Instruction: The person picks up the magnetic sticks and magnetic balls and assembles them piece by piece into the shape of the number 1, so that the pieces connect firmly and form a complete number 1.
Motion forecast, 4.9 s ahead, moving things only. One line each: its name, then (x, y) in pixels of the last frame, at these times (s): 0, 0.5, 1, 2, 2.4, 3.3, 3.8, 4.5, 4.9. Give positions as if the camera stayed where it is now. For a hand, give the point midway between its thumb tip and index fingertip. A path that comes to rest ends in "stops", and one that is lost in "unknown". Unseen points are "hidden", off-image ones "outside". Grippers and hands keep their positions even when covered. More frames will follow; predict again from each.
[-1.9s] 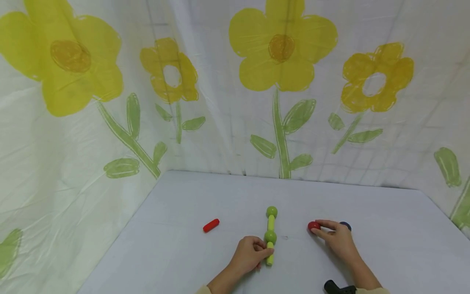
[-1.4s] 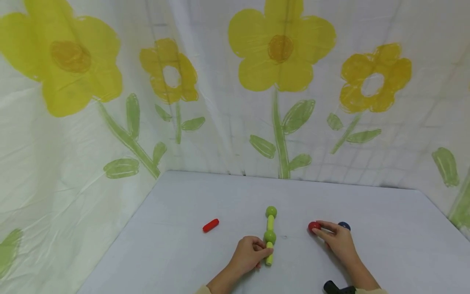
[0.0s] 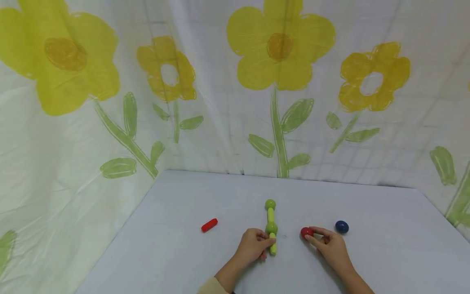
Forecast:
red magnetic ball: (306, 234) (306, 234) (302, 237) (284, 253) (280, 258) (275, 258) stops
left hand: (270, 242) (270, 241) (270, 241) (271, 241) (270, 241) (270, 240) (268, 240) (230, 210) (208, 208)
right hand: (306, 233) (305, 234) (301, 237) (282, 253) (278, 257) (272, 257) stops

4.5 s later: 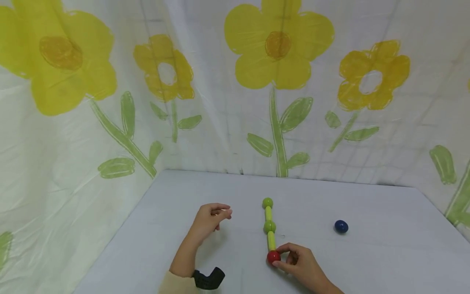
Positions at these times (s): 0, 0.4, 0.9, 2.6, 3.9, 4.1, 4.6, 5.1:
red magnetic stick: (208, 225) (208, 225) (208, 224) (207, 223) (220, 220) (232, 230) (241, 239) (251, 250)
left hand: (228, 210) (206, 207) (206, 223) (208, 225) (219, 220) (229, 230) (239, 238) (249, 248)

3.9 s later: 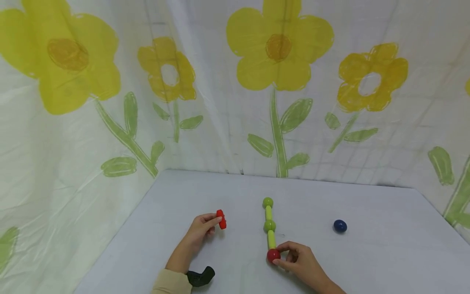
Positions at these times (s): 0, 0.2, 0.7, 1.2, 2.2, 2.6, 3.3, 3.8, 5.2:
red magnetic stick: (221, 219) (233, 229) (241, 237) (251, 249) (262, 265) (264, 268) (265, 269) (271, 273) (276, 273)
left hand: (220, 219) (230, 228) (239, 237) (250, 246) (262, 262) (264, 264) (265, 267) (270, 270) (273, 272)

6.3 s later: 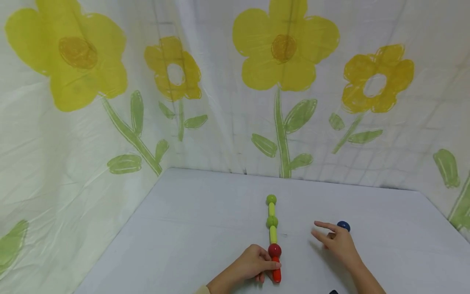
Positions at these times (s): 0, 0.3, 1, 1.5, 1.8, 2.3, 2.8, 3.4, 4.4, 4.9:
red magnetic ball: (275, 251) (275, 250) (275, 250) (274, 250) (274, 249) (274, 245) (272, 242) stops
red magnetic stick: (276, 270) (276, 270) (277, 269) (277, 269) (275, 268) (275, 264) (273, 260) stops
dark blue magnetic ball: (344, 227) (344, 227) (343, 227) (342, 227) (341, 228) (340, 228) (339, 229) (332, 233) (304, 253) (291, 270)
left hand: (274, 269) (274, 269) (274, 269) (274, 269) (274, 268) (273, 263) (272, 259) stops
right hand: (311, 227) (327, 222) (342, 226) (340, 227) (339, 228) (339, 228) (338, 229) (330, 233) (300, 255) (288, 268)

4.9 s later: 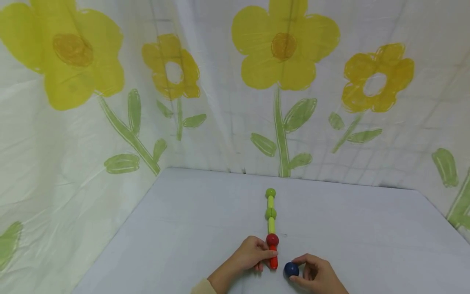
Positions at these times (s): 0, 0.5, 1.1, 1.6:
dark blue magnetic ball: (292, 270) (283, 275) (277, 276) hidden
right hand: (288, 269) (280, 274) (275, 276) unknown

